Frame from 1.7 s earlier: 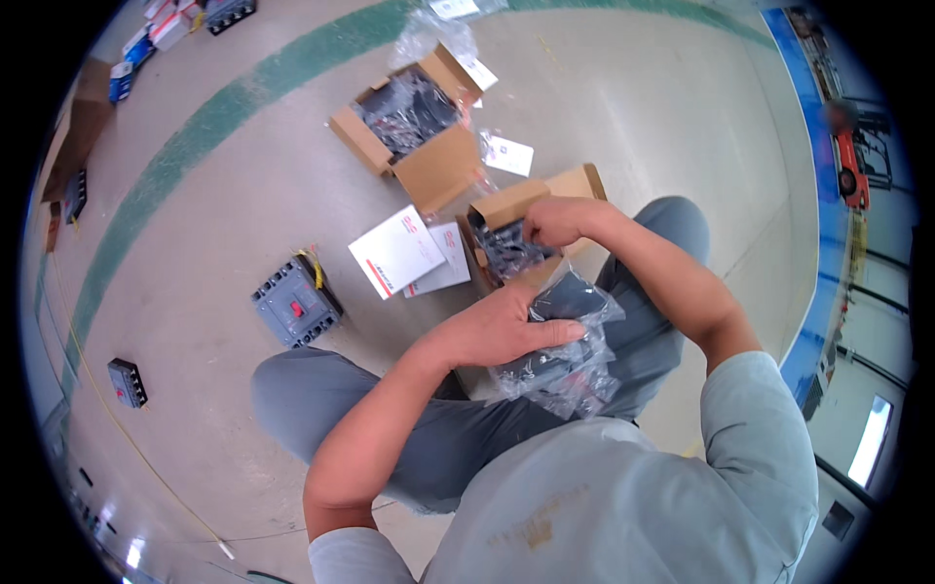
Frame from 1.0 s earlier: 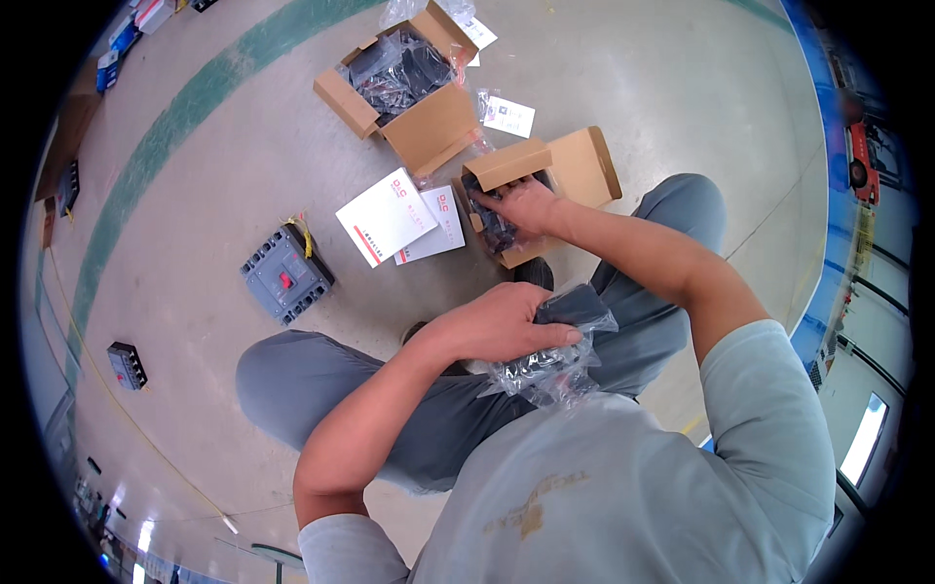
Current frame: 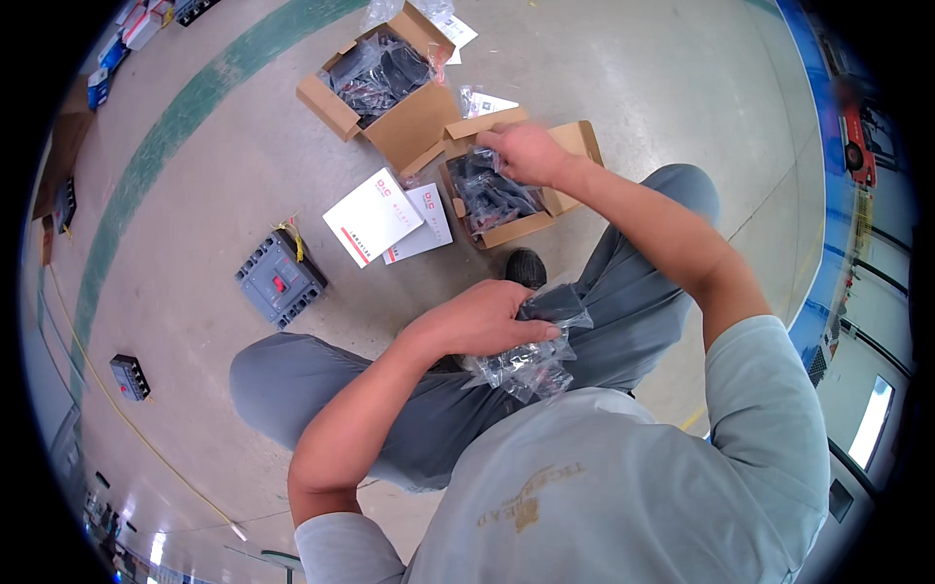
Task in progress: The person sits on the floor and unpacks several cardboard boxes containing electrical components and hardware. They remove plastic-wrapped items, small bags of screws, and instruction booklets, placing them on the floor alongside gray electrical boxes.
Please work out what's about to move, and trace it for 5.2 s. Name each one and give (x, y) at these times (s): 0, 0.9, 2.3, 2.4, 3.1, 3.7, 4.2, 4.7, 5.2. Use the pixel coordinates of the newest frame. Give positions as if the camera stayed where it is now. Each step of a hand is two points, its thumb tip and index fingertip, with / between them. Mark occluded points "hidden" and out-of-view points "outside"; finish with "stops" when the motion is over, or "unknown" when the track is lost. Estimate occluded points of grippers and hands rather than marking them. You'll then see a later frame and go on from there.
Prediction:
bundle of plastic-wrapped black parts: (536, 343) (536, 345) (540, 337) (536, 340) (543, 301) (507, 172) (503, 177) (512, 175) (494, 200)
open cardboard box: (501, 184) (504, 189) (508, 183) (503, 182) (506, 176) (516, 182) (521, 167) (530, 165) (511, 182)
left hand: (555, 335)/(537, 324) (558, 337)/(536, 326) (559, 329)/(534, 319) (555, 330)/(535, 320) (553, 283)/(533, 276) (509, 173)/(487, 145) (517, 210)/(505, 179) (504, 200)/(504, 190) (308, 196)/(304, 177)
right hand: (503, 159)/(485, 145) (472, 192)/(458, 154) (481, 223)/(465, 162) (477, 217)/(460, 162) (506, 188)/(485, 134) (515, 156)/(503, 143) (502, 166)/(499, 163) (502, 167)/(497, 157) (474, 180)/(477, 164)

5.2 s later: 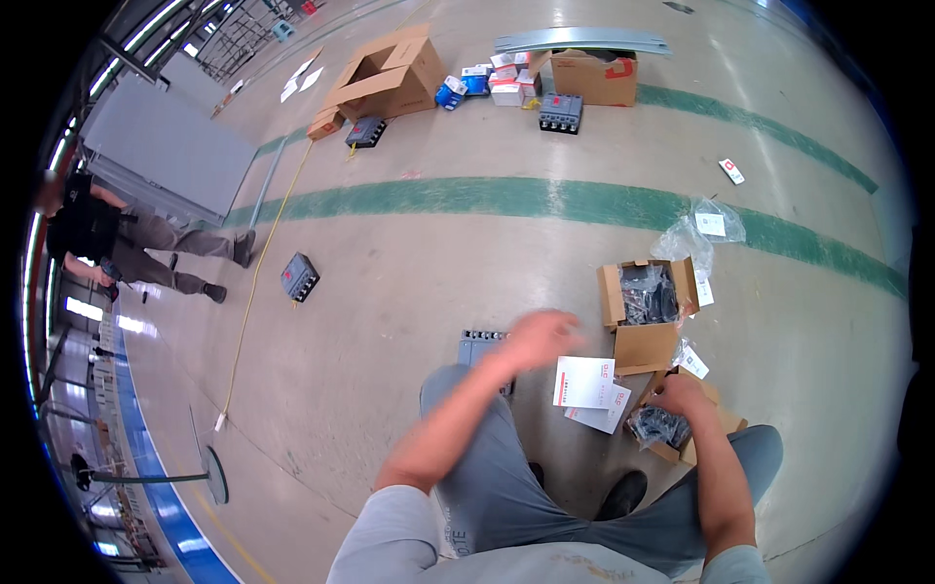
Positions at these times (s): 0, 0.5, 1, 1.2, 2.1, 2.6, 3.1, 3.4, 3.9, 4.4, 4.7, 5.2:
small clear bag of screws: hidden hidden hidden hidden hidden hidden (637, 300) (656, 286) (662, 286) (645, 307) (610, 319) (532, 350)
left hand: (572, 339)/(574, 326) (500, 391)/(493, 373) (504, 386)/(496, 371) (504, 385)/(496, 370) (491, 369)/(480, 345) (480, 372)/(468, 337) (480, 374)/(472, 338) (482, 369)/(473, 338) (480, 358)/(475, 338) (481, 353)/(473, 344) (528, 305)/(531, 307) (518, 319)/(546, 318)
right hand: (651, 403)/(659, 395) (632, 413)/(638, 399) (630, 426)/(635, 409) (633, 426)/(635, 408) (640, 431)/(645, 419) (646, 357)/(647, 347) (632, 303)/(634, 293) (650, 281)/(649, 286) (667, 277)/(662, 276) (641, 311)/(642, 313) (606, 327)/(609, 334) (533, 357)/(536, 361)

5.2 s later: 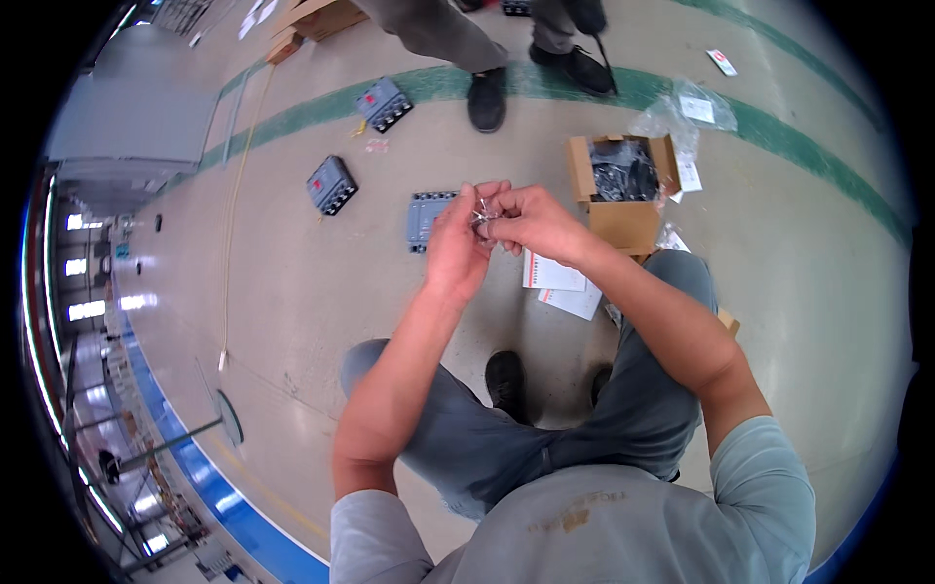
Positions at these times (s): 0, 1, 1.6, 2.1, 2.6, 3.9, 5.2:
small clear bag of screws: (481, 220) (367, 327) (353, 327) (348, 330) (362, 319) (403, 300) (362, 295)
left hand: (462, 188)/(496, 186) (336, 319)/(352, 303) (330, 303)/(343, 287) (320, 304)/(339, 287) (333, 301)/(349, 285) (351, 289)/(381, 299) (374, 279)/(369, 275)
right hand: (481, 228)/(487, 234) (364, 317)/(365, 331) (366, 326)/(362, 319) (365, 332)/(359, 321) (367, 319)/(361, 309) (397, 252)/(388, 260) (385, 249)/(375, 254)

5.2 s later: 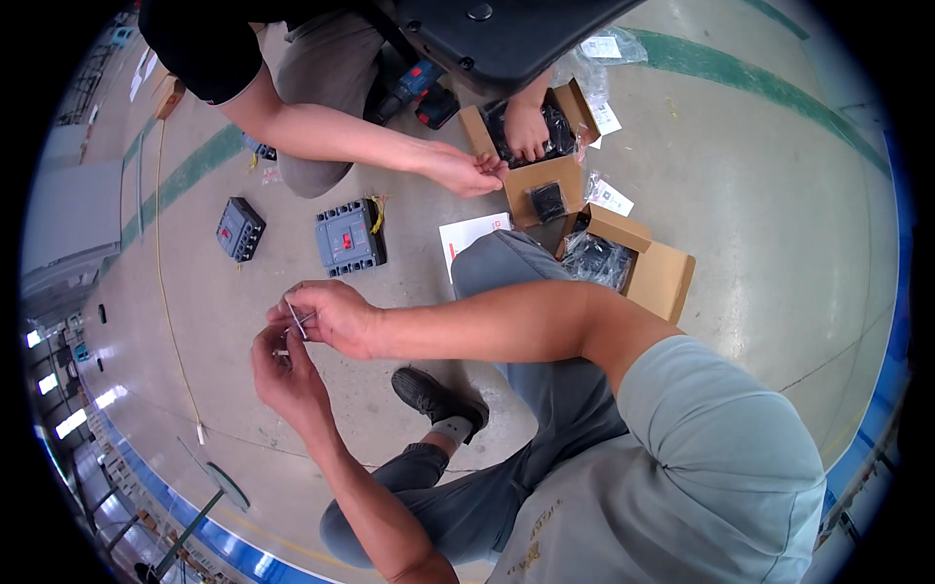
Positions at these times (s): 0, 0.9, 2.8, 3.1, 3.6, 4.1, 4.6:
small clear bag of screws: (282, 352) hidden (321, 359) hidden hidden hidden hidden
bunch of long silver screws: (295, 318) (294, 305) (309, 285) (309, 285) (304, 281) (341, 264) (357, 259)
left hand: (288, 331)/(283, 328) (304, 322)/(300, 329) (297, 298)/(308, 297) (312, 294)/(325, 297) (302, 294)/(312, 295) (339, 268)/(337, 275) (355, 263)/(350, 265)
right hand: (290, 296)/(282, 304) (293, 283)/(284, 295) (307, 266)/(310, 273) (308, 268)/(312, 273) (313, 266)/(315, 271) (375, 207)/(369, 212) (419, 185)/(411, 192)

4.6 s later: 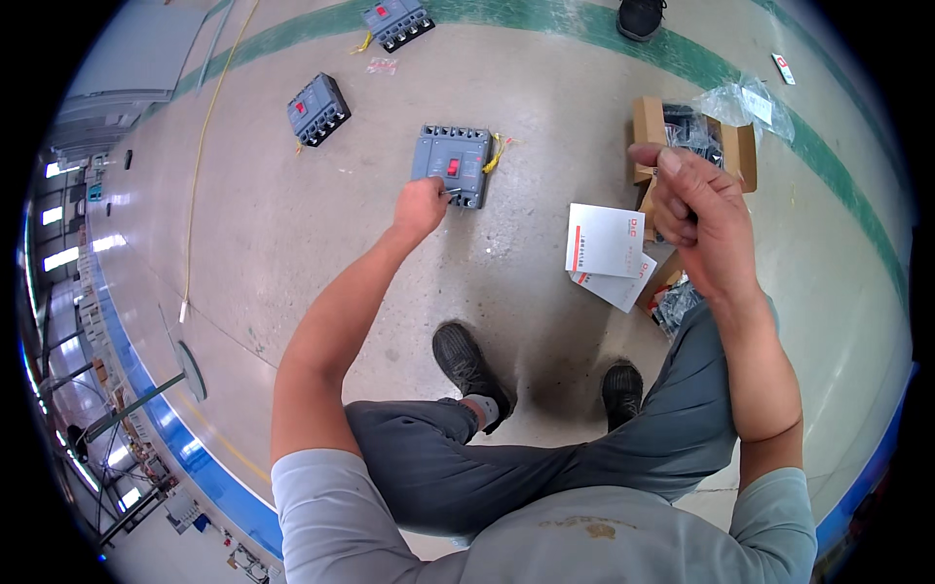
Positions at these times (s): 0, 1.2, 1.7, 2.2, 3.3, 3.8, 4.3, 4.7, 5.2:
bunch of long silver screws: (451, 191) (421, 141) (414, 139) (422, 131) hidden hidden hidden hidden hidden
handful of small silver nuts: hidden (697, 218) (697, 220) (707, 224) (769, 212) (768, 214) hidden hidden hidden
left hand: (448, 195)/(440, 194) (415, 144)/(410, 145) (412, 138)/(408, 139) (418, 134)/(415, 134) (429, 131)/(428, 130) (434, 133)/(431, 120) (447, 164)/(433, 164) (455, 195)/(444, 194) (464, 197)/(453, 195)
right hand: (668, 156)/(635, 155) (731, 137)/(657, 137) (757, 146)/(658, 133) (756, 150)/(672, 134) (827, 173)/(757, 132) (816, 173)/(761, 140) (731, 152)/(712, 156) (670, 154)/(674, 159) (675, 152)/(675, 160)

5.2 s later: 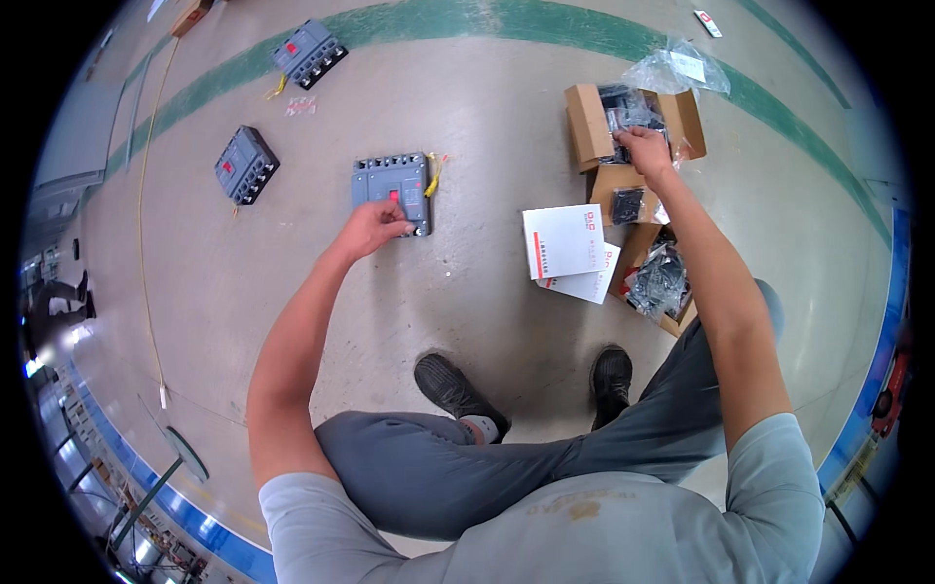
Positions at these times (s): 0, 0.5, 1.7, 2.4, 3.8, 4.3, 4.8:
clear bag of silver bolts: (617, 126) (684, 126) (818, 327) (815, 339) (359, 165) (185, 178) (186, 155)
left hand: (412, 225)/(400, 225) (412, 235)/(412, 228) (409, 232)/(407, 226) (411, 235)/(408, 229) (272, 202)/(288, 190) (167, 167)/(183, 161) (179, 162)/(186, 158)
right hand: (618, 131)/(618, 139) (687, 132)/(690, 145) (813, 346)/(805, 348) (807, 361)/(799, 358) (372, 194)/(404, 232) (201, 129)/(225, 153) (184, 133)/(198, 139)

